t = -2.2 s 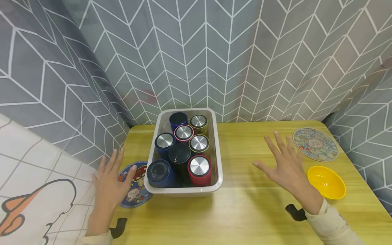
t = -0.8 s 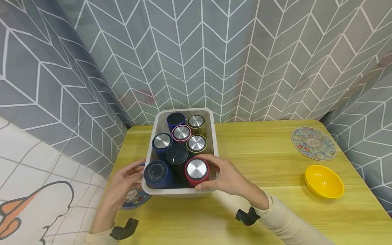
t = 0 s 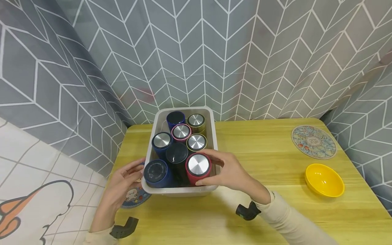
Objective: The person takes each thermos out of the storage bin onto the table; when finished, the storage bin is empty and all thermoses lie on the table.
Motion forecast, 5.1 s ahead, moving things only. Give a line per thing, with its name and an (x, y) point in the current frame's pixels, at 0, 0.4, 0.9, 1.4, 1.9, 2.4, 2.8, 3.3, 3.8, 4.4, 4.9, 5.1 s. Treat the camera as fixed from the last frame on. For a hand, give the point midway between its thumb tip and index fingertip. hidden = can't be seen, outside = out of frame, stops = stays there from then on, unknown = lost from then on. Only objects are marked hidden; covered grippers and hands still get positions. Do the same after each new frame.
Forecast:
red thermos: (198, 169) (204, 164) (223, 153) (254, 135) (272, 132) (282, 129) (284, 128) stops
right hand: (194, 170) (202, 162) (232, 146) (266, 124) (279, 119) (289, 114) (291, 114) (294, 113) (295, 112) (295, 108) (257, 116) (240, 123)

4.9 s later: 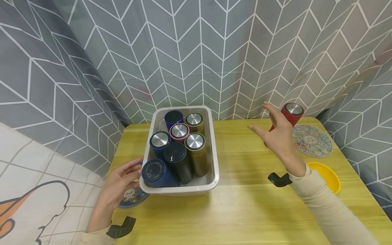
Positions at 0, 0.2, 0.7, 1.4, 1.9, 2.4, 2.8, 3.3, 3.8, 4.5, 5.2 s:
gold thermos: (198, 154) (198, 154) (198, 154) (198, 154) (197, 154) (198, 155) (200, 154) (201, 153) (202, 147) (206, 138) (220, 131)
right hand: (255, 115) (238, 122) (212, 140) (197, 145) (192, 146) (193, 146) (196, 146) (197, 144) (199, 137) (209, 129) (229, 122)

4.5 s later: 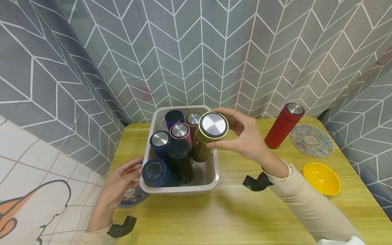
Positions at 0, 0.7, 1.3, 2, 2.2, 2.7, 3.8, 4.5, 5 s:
gold thermos: (207, 137) (221, 131) (241, 124) (256, 122) (258, 124) (261, 127) stops
right hand: (210, 129) (229, 122) (250, 113) (263, 107) (264, 110) (264, 113) (266, 112) stops

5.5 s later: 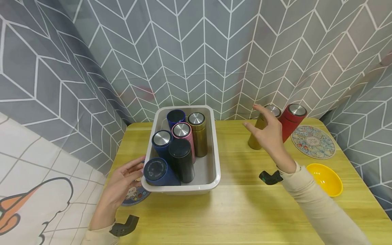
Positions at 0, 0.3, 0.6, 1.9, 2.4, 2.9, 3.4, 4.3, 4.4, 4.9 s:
black thermos: (182, 161) (182, 161) (182, 161) (181, 160) (181, 161) (183, 162) (189, 159) (206, 144) (209, 142) (224, 132)
right hand: (248, 114) (229, 123) (213, 132) (178, 151) (175, 154) (178, 154) (184, 151) (208, 136) (212, 132) (230, 119)

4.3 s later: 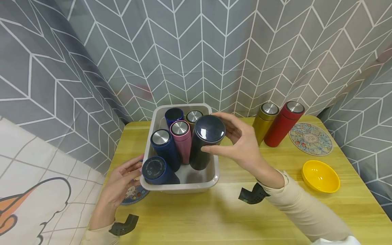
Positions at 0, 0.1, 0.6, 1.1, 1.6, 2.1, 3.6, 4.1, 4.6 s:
black thermos: (205, 142) (208, 140) (222, 129) (237, 124) (241, 124) (242, 126) stops
right hand: (207, 133) (210, 130) (229, 116) (244, 109) (246, 106) (244, 108) stops

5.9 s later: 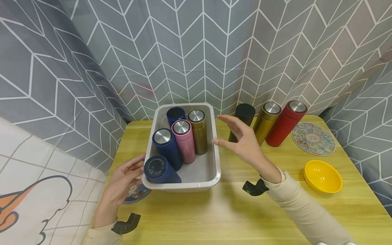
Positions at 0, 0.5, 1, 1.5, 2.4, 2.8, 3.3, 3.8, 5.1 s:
wide navy blue thermos with dark top: (160, 170) (160, 170) (160, 170) (160, 170) (159, 169) (158, 169) (159, 169) (163, 169) (171, 161)
right hand: (215, 129) (196, 147) (174, 163) (162, 171) (150, 172) (150, 172) (152, 173) (156, 172) (163, 164)

